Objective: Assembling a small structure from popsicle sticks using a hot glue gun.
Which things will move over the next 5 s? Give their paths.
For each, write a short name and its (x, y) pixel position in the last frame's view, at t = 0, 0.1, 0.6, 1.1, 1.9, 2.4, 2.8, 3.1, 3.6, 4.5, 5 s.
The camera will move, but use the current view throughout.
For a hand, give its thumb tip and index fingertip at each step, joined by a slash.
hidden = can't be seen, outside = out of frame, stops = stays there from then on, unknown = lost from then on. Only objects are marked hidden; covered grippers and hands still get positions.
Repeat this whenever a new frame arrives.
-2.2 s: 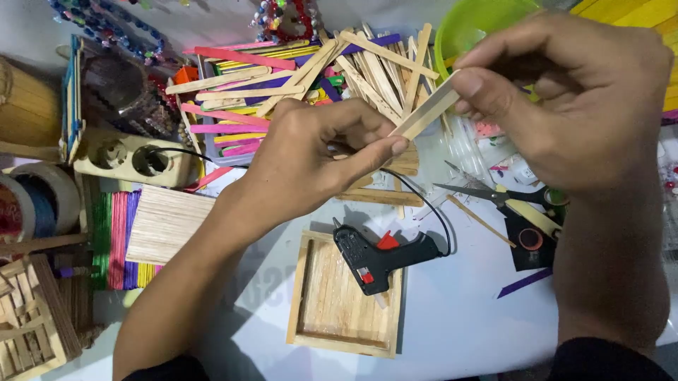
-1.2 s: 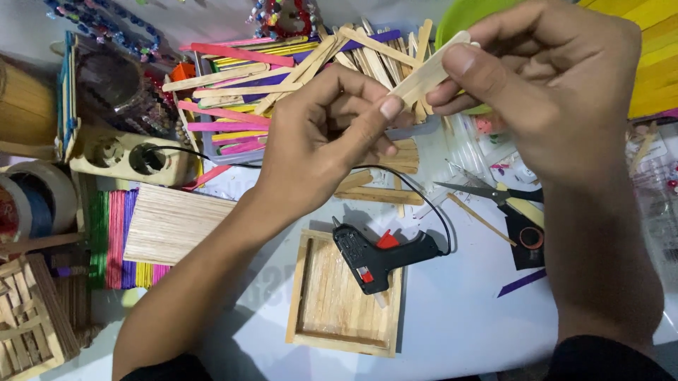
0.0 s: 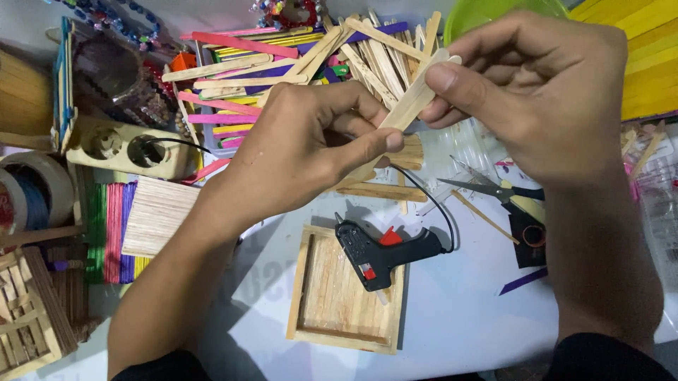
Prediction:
pair of plain popsicle sticks: (400, 117) (401, 117) (399, 117) (373, 82) (369, 78) (370, 85) (364, 94) (363, 96) (323, 89) (399, 186) (404, 195)
black hot glue gun: (378, 253) (378, 253) (378, 253) (378, 253) (381, 259) (438, 249) (384, 247) (380, 249) (372, 217) (472, 212) (474, 212)
square wooden popsicle-stick tray: (346, 289) (346, 289) (346, 289) (346, 289) (346, 289) (346, 289) (346, 289) (341, 293) (283, 237) (309, 221) (309, 221)
left hand: (403, 140)/(383, 143) (404, 142)/(382, 145) (403, 136)/(384, 142) (376, 106)/(363, 115) (371, 104)/(350, 112) (373, 107)/(355, 109) (371, 113)/(357, 109) (369, 114)/(358, 105) (349, 106)/(343, 96) (399, 204)/(401, 194) (404, 212)/(409, 199)
right hand: (422, 67)/(442, 64) (427, 87)/(443, 63) (428, 87)/(439, 66) (501, 160)/(496, 88) (427, 257)/(382, 229) (434, 259)/(412, 225) (405, 259)/(373, 236) (400, 270)/(383, 239) (354, 245)/(357, 211) (465, 202)/(458, 189) (446, 209)/(456, 193)

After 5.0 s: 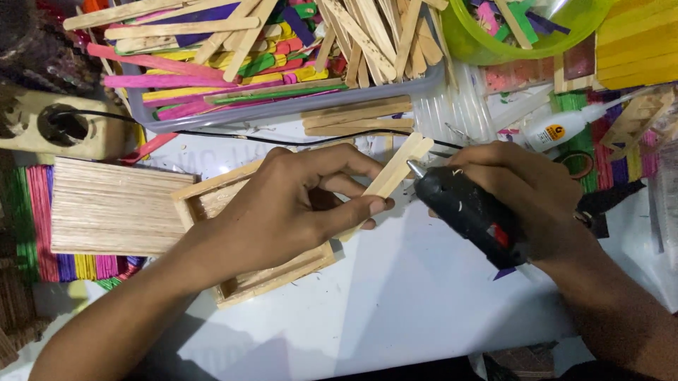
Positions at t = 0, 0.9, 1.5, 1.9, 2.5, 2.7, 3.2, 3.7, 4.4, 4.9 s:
black hot glue gun: (471, 215) (475, 216) (474, 219) (476, 217) (484, 208) (476, 215) (479, 213) (478, 214) (475, 211) (474, 208)
left hand: (382, 207)/(390, 190) (385, 211)/(394, 195) (382, 214)/(388, 197) (382, 214)/(385, 200) (381, 213)/(387, 199) (381, 214)/(385, 201) (380, 212)/(386, 201) (382, 214)/(381, 208) (381, 219)/(392, 205) (379, 220)/(385, 211)
right hand: (436, 197)/(449, 176) (434, 206)/(464, 187) (428, 218)/(454, 198) (429, 212)/(471, 198) (439, 208)/(466, 188) (429, 215)/(471, 191) (432, 206)/(475, 193) (429, 215)/(467, 196) (454, 169)/(462, 167) (455, 164)/(465, 166)

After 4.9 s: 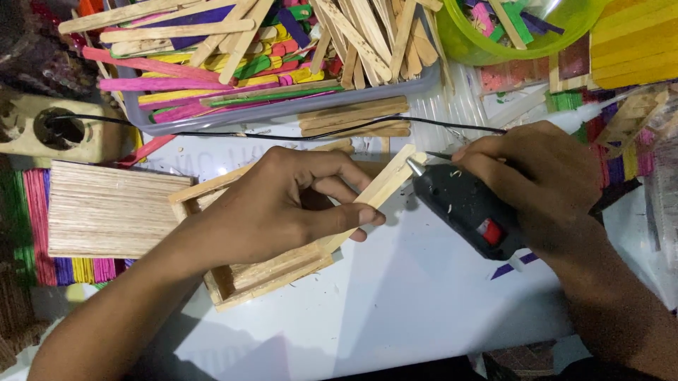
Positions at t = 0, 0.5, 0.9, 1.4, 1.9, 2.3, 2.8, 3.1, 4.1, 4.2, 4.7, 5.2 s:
pair of plain popsicle sticks: (374, 196) (371, 196) (371, 193) (370, 193) (370, 193) (383, 213) (385, 209) (387, 209) stops
black hot glue gun: (468, 208) (472, 206) (463, 207) (462, 209) (483, 207) (494, 194) (498, 181) (498, 181) (498, 185) (499, 185) (503, 184) (505, 183)
left hand: (376, 221)/(382, 212) (372, 222)/(376, 212) (372, 219)/(377, 210) (372, 216)/(377, 210) (372, 214)/(378, 209) (380, 238)/(389, 223) (386, 232)/(401, 191) (385, 232)/(385, 220) (385, 221)/(381, 229) (387, 221)/(381, 229) (389, 220)/(375, 226) (389, 217)/(373, 224)
right hand: (451, 164)/(461, 167) (446, 169)/(459, 160) (438, 168)/(452, 168) (443, 164)/(451, 162) (461, 183)/(465, 164) (440, 179)/(454, 171) (440, 175)/(443, 180) (437, 170)/(443, 185) (436, 174)/(446, 206) (437, 175)/(445, 207) (441, 179)/(446, 211) (444, 173)/(445, 204)

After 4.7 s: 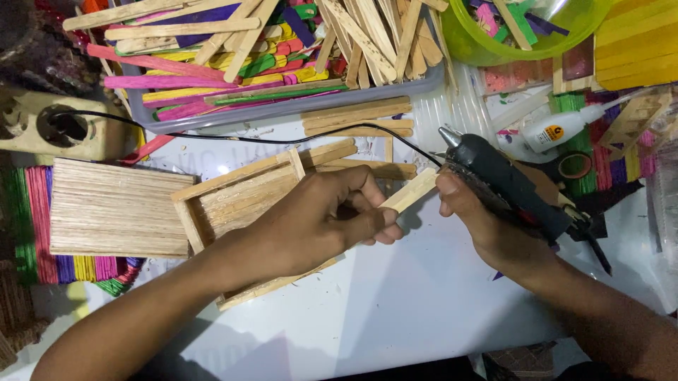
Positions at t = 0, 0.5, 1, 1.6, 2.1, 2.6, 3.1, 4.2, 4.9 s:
pair of plain popsicle sticks: (392, 206) (393, 205) (380, 182) (382, 184) (382, 185) stops
black hot glue gun: (506, 184) (508, 183) (509, 203) (469, 217) (472, 215) (482, 208) (475, 205) (473, 209) (466, 214)
left hand: (393, 219)/(378, 225) (393, 216)/(377, 223) (379, 192)/(363, 199) (384, 196)/(365, 206) stops
right hand: (444, 179)/(449, 211) (447, 172)/(448, 204) (468, 223)/(460, 182) (429, 241)/(451, 202) (429, 234)/(455, 205) (441, 227)/(462, 196) (427, 216)/(453, 179) (425, 215)/(452, 182) (420, 220)/(444, 182)

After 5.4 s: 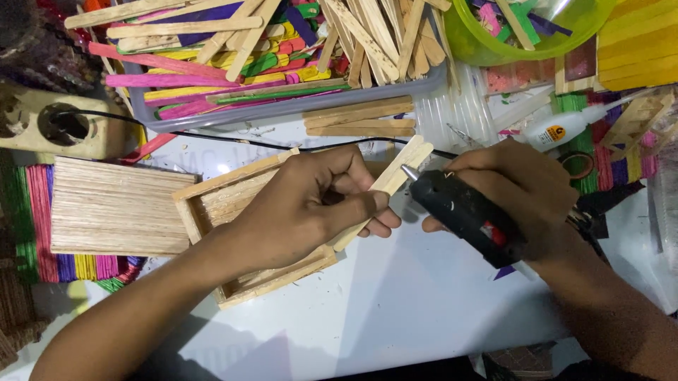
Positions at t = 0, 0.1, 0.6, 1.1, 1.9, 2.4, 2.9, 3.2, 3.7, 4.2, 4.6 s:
black hot glue gun: (467, 217) (473, 211) (463, 217) (481, 208) (478, 209) (461, 222) (465, 220) (470, 216) (458, 231) (458, 233) (471, 218)
right hand: (418, 221)/(444, 179) (423, 216)/(454, 175) (411, 224)/(440, 186) (428, 213)/(463, 172) (428, 212)/(458, 169) (410, 218)/(436, 192) (413, 218)/(444, 187) (418, 216)/(448, 177) (408, 233)/(439, 199) (407, 234)/(443, 207) (420, 221)/(449, 181)

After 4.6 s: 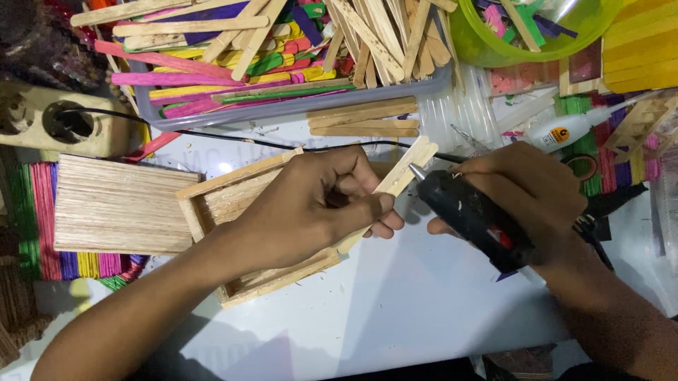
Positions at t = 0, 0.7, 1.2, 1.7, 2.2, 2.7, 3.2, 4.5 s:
black hot glue gun: (476, 219) (473, 225) (462, 232) (461, 232) (491, 208) (481, 217) (482, 218) (491, 207)
right hand: (424, 222)/(454, 182) (421, 225)/(451, 187) (411, 233)/(443, 197) (406, 232)/(439, 196) (439, 216)/(476, 170) (436, 219)/(456, 180) (433, 219)/(460, 179) (443, 210)/(477, 161)

